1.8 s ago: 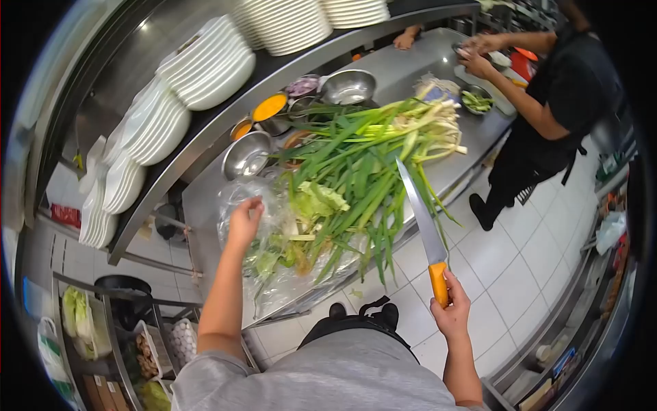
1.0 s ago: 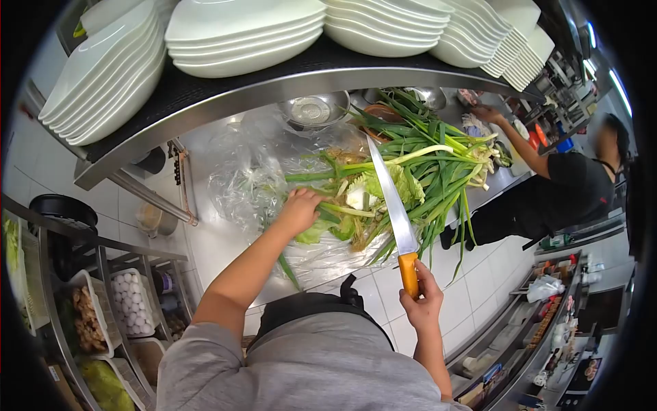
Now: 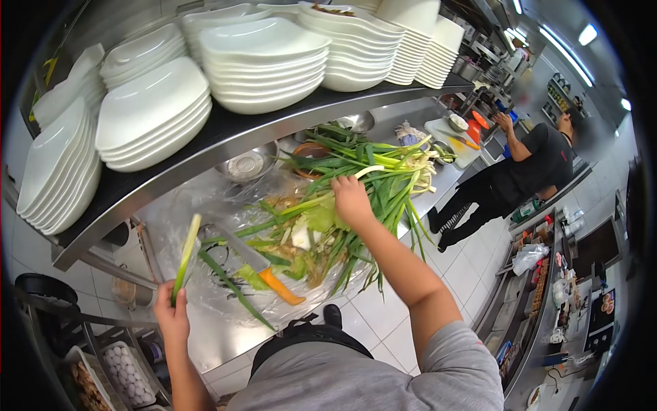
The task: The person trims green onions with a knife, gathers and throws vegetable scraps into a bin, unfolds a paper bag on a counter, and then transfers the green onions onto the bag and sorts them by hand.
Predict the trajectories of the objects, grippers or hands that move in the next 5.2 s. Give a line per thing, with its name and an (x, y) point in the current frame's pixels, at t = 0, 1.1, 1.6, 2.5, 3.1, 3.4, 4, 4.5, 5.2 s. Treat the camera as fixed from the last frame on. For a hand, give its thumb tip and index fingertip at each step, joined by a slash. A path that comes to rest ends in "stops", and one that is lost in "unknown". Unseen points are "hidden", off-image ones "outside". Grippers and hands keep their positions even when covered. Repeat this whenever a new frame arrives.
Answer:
clear plastic bag: (241, 247) (241, 247) (241, 247) (241, 247) (241, 247) (262, 232) (251, 249) (238, 246) (235, 247)
short trimmed green onion stalk: (186, 257) (314, 216) (272, 223) (199, 253) (234, 230) (286, 218) (213, 195) (151, 214) (142, 257)
long green onion: (347, 180) (376, 158) (384, 153) (374, 140) (438, 116) (404, 132) hidden hidden hidden
left hand: (183, 289)/(179, 285) (330, 237)/(324, 234) (287, 250)/(279, 247) (207, 287)/(202, 284) (250, 261)/(243, 260) (307, 242)/(289, 228) (218, 221)/(211, 221) (160, 225)/(161, 225) (157, 255)/(158, 257)
right hand: (338, 196)/(334, 184) (406, 165)/(411, 161) (439, 140)/(441, 142) (402, 123)/(400, 117) (477, 104)/(479, 102) (434, 125)/(439, 117) (348, 181)/(342, 177) (344, 155)/(335, 149) (411, 111)/(407, 108)

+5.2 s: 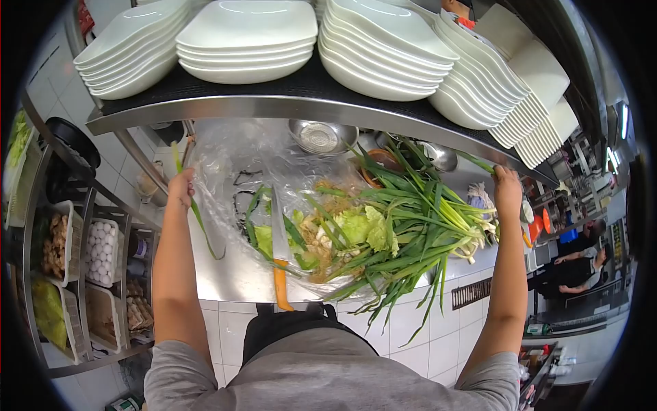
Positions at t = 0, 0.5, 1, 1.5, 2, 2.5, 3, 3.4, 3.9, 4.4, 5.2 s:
knife with orange handle: (279, 247) (279, 247) (279, 247) (313, 230) (383, 242) (370, 250) (308, 245) (233, 262) (233, 246) stops
short trimmed green onion stalk: (178, 164) (201, 181) (270, 233) (244, 195) (303, 223) (286, 165) (250, 190) (203, 185) (312, 256) hidden hidden
long dark green onion leaf: hidden hidden hidden hidden (228, 216) (263, 205) stops
left hand: (191, 170)/(191, 173) (217, 208)/(210, 199) (282, 272)/(270, 266) (247, 221)/(239, 218) (277, 220)/(285, 212) (264, 183)/(263, 190) (218, 214)/(220, 213) (178, 222)/(181, 219) (270, 303)/(268, 289) (255, 326)/(237, 316) (268, 382)/(263, 379)
right hand: (497, 176)/(494, 171) (458, 196)/(464, 189) (293, 296)/(301, 292) (323, 291)/(327, 275) (369, 311)/(381, 294) (360, 314)/(370, 300) (324, 298)/(331, 279) (261, 295)/(258, 280) (311, 260)/(305, 257) (448, 265)/(451, 253) (272, 308)/(270, 288)

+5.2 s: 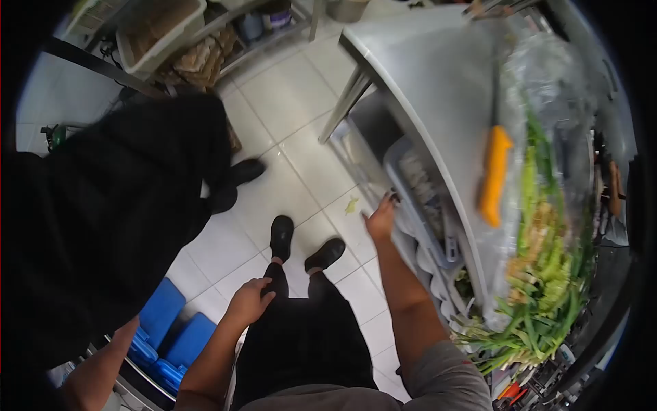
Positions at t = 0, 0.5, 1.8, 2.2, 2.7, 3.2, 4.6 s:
knife with orange handle: (497, 134) (497, 134) (361, 323) (366, 301) (374, 218) hidden hidden
brown knife sheath: hidden hidden (297, 214) (330, 225) (372, 194) hidden hidden
left hand: (274, 294)/(268, 281) (282, 275)/(278, 266) (294, 194)/(310, 212) (336, 217)/(340, 229) (350, 222)/(342, 222) (275, 266)/(271, 262) (528, 216)/(549, 196)
right hand: (361, 212)/(387, 193) (386, 198)/(391, 189) (376, 380)/(388, 356) (379, 351)/(388, 327) (376, 246)/(388, 232) (372, 222)/(383, 211) (505, 329)/(522, 317)

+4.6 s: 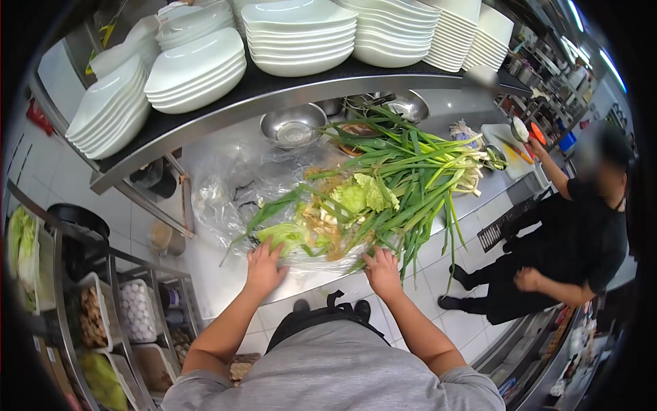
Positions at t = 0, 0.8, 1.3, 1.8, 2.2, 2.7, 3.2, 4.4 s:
clear plastic bag: (267, 216) (267, 216) (267, 216) (267, 216) (264, 210) (284, 207) (267, 214) (276, 203)
long dark green onion leaf: (272, 210) (279, 204) (311, 156) hidden hidden hidden hidden hidden
left hand: (286, 268)/(280, 244) (263, 202)/(266, 198) (294, 171)/(289, 165) (401, 181)/(400, 165) (222, 217)/(198, 209) (252, 251)/(259, 247) (206, 261)/(215, 257) (340, 245)/(336, 213)
right hand: (370, 268)/(366, 253) (371, 274)/(371, 260) (426, 267)/(428, 258) (399, 269)/(399, 267) (364, 270)/(360, 278) (349, 248)/(349, 248) (337, 262)/(340, 256) (386, 191)/(386, 171)

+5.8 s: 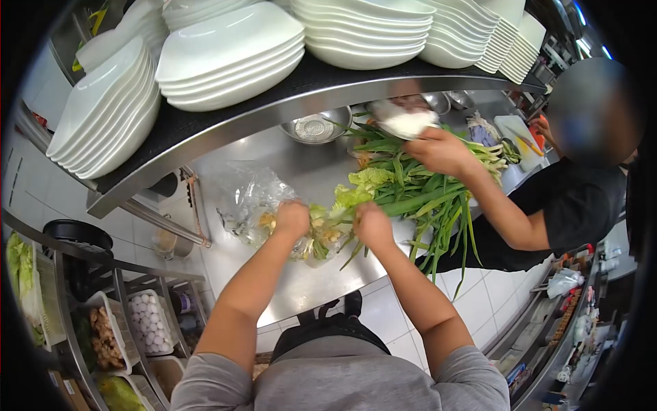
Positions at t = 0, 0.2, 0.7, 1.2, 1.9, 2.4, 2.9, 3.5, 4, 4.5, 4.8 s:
clear plastic bag: (275, 211) (262, 226) (232, 234) (244, 234) (248, 241) (244, 241) (225, 250) (228, 245) (228, 233) (226, 232) (229, 250)
pale green cabbage leaf: (361, 188) (346, 202) (314, 187) (254, 240) (263, 242) (264, 244) hidden hidden hidden hidden hidden
small pale vegetable scrap: hidden hidden hidden hidden (330, 185) (298, 178) (298, 178) (298, 178) (302, 173) hidden hidden
left hand: (304, 220)/(305, 211) (288, 240)/(287, 236) (255, 278)/(241, 235) (253, 272)/(243, 241) (258, 271)/(243, 245) (265, 279)/(244, 246) (259, 271)/(257, 262) (251, 287)/(227, 258) (220, 264)/(213, 265) (223, 265)/(221, 262) (221, 270)/(220, 254)
right hand: (360, 220)/(360, 216) (348, 195)/(348, 183) (291, 210)/(284, 205) (255, 240)/(248, 224) (357, 205)/(360, 195) (294, 247)/(297, 237) (251, 291)/(245, 242) (232, 237)/(239, 214) (304, 178)/(308, 164) (224, 247)/(225, 225) (255, 284)/(221, 245)

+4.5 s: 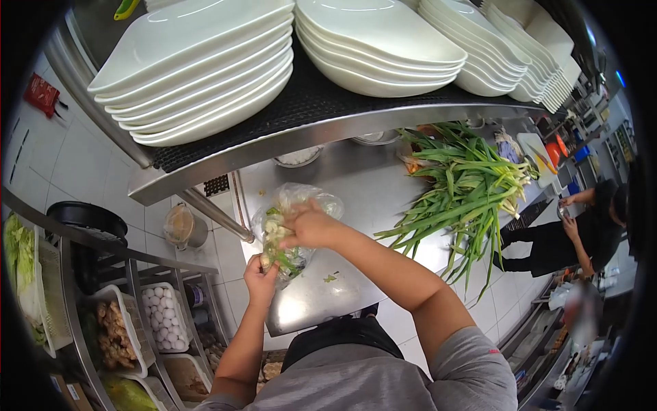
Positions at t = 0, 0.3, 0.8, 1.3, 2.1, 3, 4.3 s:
clear plastic bag: (293, 228) (301, 246) (318, 264) (448, 286) (540, 349) (576, 339) (608, 259)
left hand: (276, 263)/(272, 260) (275, 269)/(273, 251) (269, 211)/(277, 195) (330, 269)/(333, 266) (511, 311)/(512, 308) (580, 307)/(579, 308) (596, 233)/(596, 233)
right hand: (285, 244)/(284, 220) (316, 284)/(283, 242) (322, 270)/(309, 258) (464, 294)/(468, 276) (539, 358)/(547, 348) (573, 345)/(578, 343) (608, 264)/(610, 260)

